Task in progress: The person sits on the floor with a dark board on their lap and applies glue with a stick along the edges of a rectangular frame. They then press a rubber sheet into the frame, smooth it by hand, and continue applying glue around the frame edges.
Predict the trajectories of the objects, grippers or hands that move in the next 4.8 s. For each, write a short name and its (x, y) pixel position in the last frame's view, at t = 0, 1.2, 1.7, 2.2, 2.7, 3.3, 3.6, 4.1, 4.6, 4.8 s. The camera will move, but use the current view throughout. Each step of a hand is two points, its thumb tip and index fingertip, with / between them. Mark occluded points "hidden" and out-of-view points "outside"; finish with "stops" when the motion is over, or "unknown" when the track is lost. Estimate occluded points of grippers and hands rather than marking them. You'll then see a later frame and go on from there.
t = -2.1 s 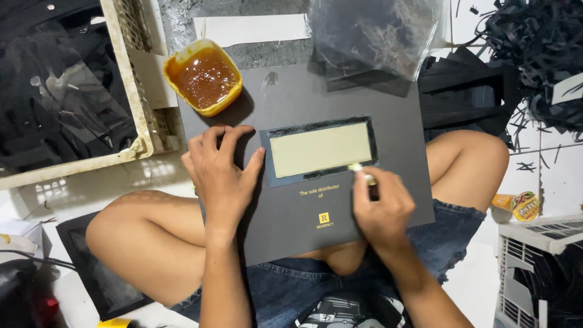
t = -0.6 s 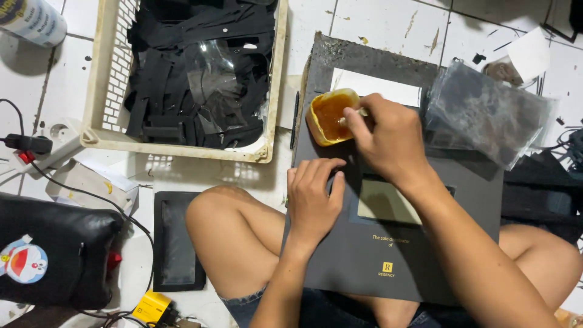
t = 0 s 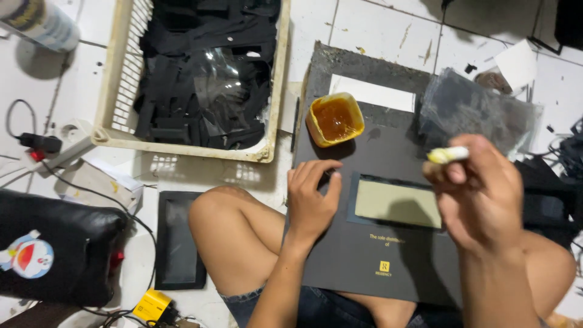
white glue applicator stick: (448, 155) (406, 184) (407, 184) (408, 177) (419, 164) (397, 216) (383, 197) (375, 212) (373, 233) (376, 208)
left hand: (337, 175)/(339, 167) outside outside outside (263, 115)/(268, 109) (354, 195)/(352, 184) (348, 193)/(350, 185) stops
right hand: (482, 141)/(453, 145) (427, 188)/(417, 178) (429, 188)/(420, 179) (429, 183)/(421, 172) (447, 159)/(426, 159) (399, 224)/(399, 213) (382, 199)/(385, 195) (375, 214)/(376, 209) (372, 231)/(373, 230) (374, 205)/(376, 203)

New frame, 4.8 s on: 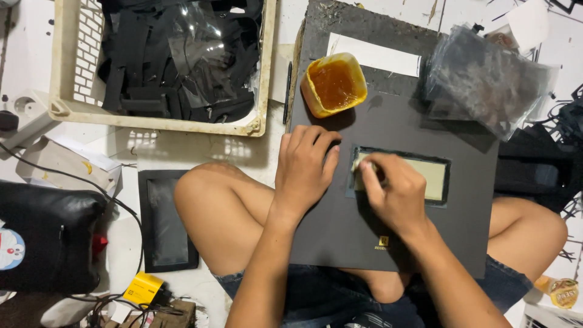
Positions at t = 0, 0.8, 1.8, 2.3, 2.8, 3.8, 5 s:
white glue applicator stick: (366, 166) (370, 94) (402, 214) (364, 190) (368, 200) (364, 201) (484, 209)
right hand: (364, 162)/(366, 160) (373, 91)/(373, 88) (422, 199)/(410, 203) (364, 187)/(365, 186) (371, 198)/(371, 198) (359, 195)/(360, 197) (488, 207)/(489, 209)

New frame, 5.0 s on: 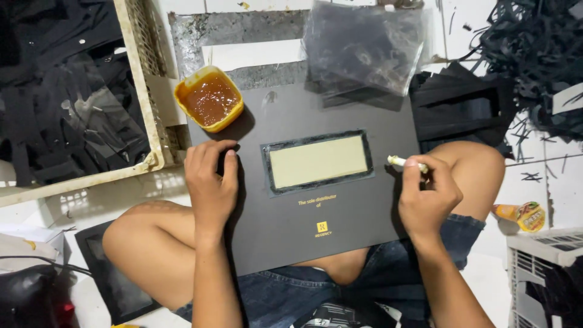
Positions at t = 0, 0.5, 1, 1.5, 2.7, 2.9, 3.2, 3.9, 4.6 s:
white glue applicator stick: (406, 163) (330, 154) (257, 88) (254, 95) stops
clear plastic sheet: hidden hidden hidden hidden (420, 30) (449, 77) (384, 178) (327, 178) (312, 158)
left hand: (232, 150)/(237, 144) (224, 151)/(230, 145) (223, 149)/(227, 142) (223, 150)/(226, 144) (226, 161)/(229, 151) (272, 184)/(275, 176) (356, 201)/(360, 185) (277, 209)/(274, 207) (265, 180)/(259, 191)
right hand: (411, 160)/(411, 162) (338, 161)/(340, 151) (254, 94)/(259, 84) (309, 73)/(312, 65) (505, 13)/(504, 1) (558, 69)/(553, 57) (454, 164)/(455, 150) (378, 189)/(375, 187) (359, 162)/(362, 175)

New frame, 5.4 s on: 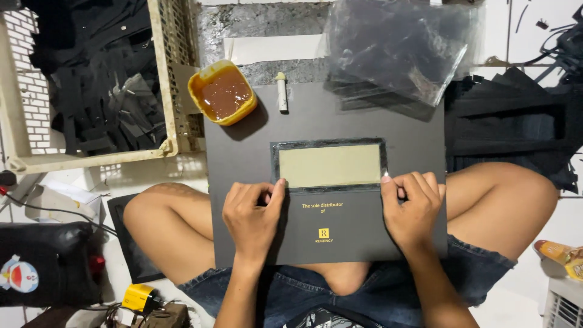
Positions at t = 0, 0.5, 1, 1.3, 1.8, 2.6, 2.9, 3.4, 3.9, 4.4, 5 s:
left hand: (283, 180)/(276, 194) (282, 181)/(274, 196) (283, 181)/(274, 196) (284, 181)/(274, 197) (269, 184)/(261, 171) (269, 161)/(264, 152) (275, 152)/(259, 153) (269, 152)/(261, 152) (277, 154)/(265, 148) (277, 154)/(265, 148) (292, 172)/(293, 153)
right hand: (385, 175)/(390, 193) (385, 176)/(390, 195) (385, 176)/(391, 195) (385, 175)/(390, 194) (393, 180)/(396, 190) (286, 180)/(275, 162) (282, 191)/(276, 172) (297, 212)/(298, 182) (289, 216)/(290, 179) (289, 217)/(288, 180) (298, 193)/(297, 157)

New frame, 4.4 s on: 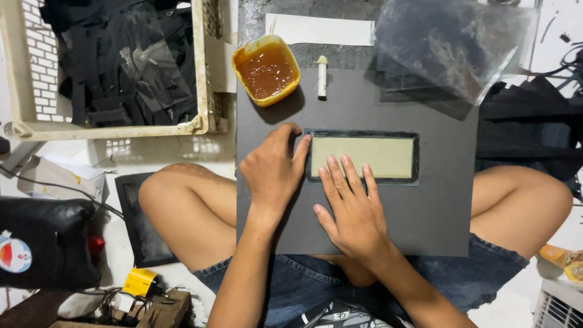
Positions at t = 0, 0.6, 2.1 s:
left hand: (308, 139)/(296, 132) (326, 158)/(329, 139) (353, 169)/(359, 142)
right hand: (314, 205)/(318, 167) (327, 181)/(332, 144) (367, 165)/(365, 140)

